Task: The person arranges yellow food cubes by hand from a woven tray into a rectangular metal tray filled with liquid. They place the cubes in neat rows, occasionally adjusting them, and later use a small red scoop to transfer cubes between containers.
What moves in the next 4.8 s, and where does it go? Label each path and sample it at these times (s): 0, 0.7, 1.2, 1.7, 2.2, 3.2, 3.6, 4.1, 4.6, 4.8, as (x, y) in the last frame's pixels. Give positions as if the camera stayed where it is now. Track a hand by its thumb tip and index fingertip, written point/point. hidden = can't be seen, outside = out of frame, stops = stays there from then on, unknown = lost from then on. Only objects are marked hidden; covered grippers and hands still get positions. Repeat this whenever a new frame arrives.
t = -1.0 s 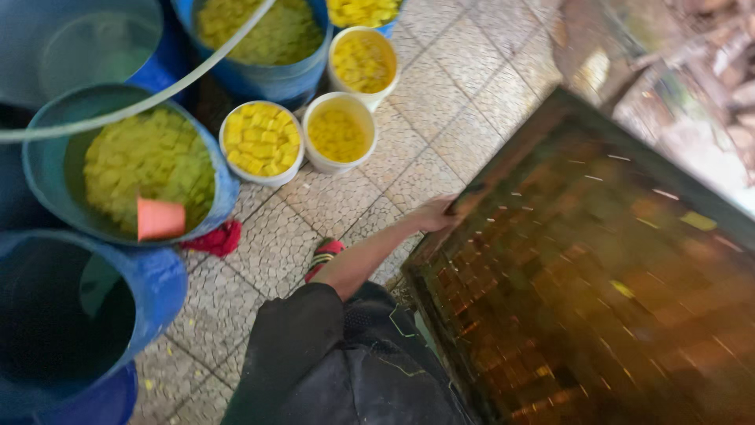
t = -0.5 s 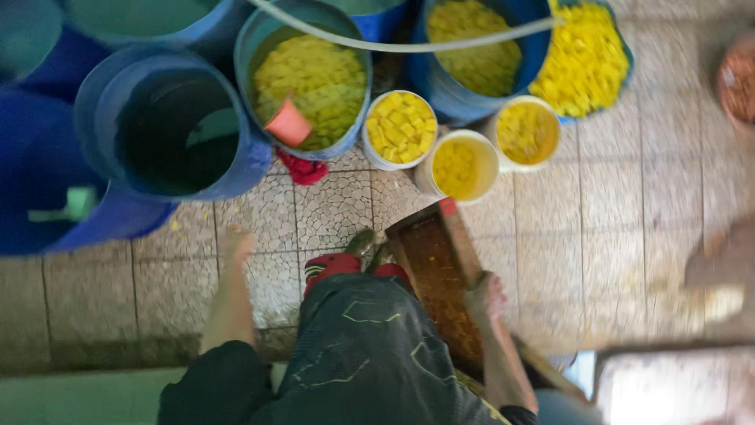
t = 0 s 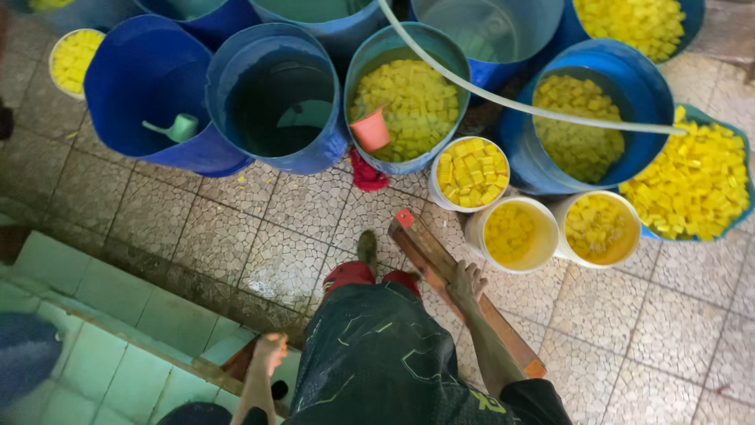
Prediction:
wooden tray: (462, 295) (463, 232) (455, 249) stops
small red scoop: (370, 131) (370, 131) (372, 133) (398, 103) (390, 114) (427, 342) (411, 314) (439, 372) (467, 363) (441, 265)
left hand: (291, 323)/(291, 326) (317, 148)/(313, 137) (388, 75)/(400, 68) (377, 79)/(379, 74) (385, 97)/(378, 91) (380, 345)/(376, 338) (345, 262)/(342, 256) (266, 271)/(262, 279) (345, 261)/(341, 263) (391, 273)/(386, 284)
right hand: (449, 281)/(462, 261) (442, 197)/(463, 179) (388, 232)/(410, 235) (397, 199)/(403, 205) (381, 225)/(390, 229) (417, 334)/(410, 327) (395, 318)/(386, 322) (436, 349)/(433, 350) (445, 333)/(433, 338) (416, 287)/(407, 295)

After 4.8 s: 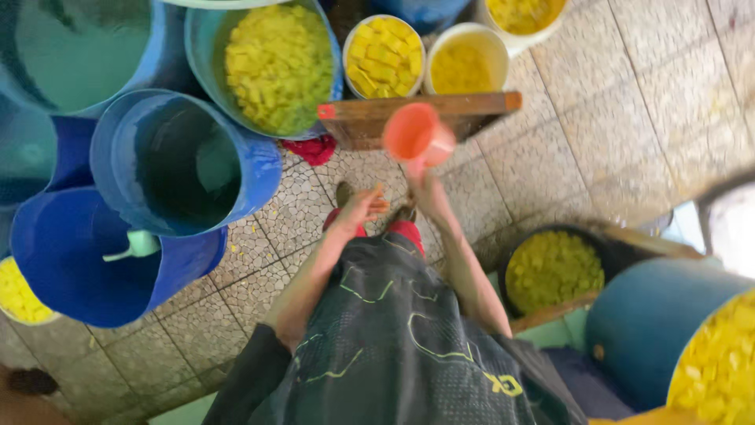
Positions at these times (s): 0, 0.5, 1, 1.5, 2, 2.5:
small red scoop: (416, 136) (221, 81) (221, 54) (297, 92) (426, 175) (528, 164)
left hand: (379, 177)/(386, 190) (230, 70)/(259, 87) (238, 53)/(228, 59) (297, 114)/(298, 126) (359, 195)/(352, 195) (309, 289)/(314, 299)
right hand: (410, 168)/(410, 182) (402, 198)/(410, 196) (392, 197)/(400, 196) (344, 147)/(334, 159) (394, 174)/(396, 177) (479, 168)/(477, 177)

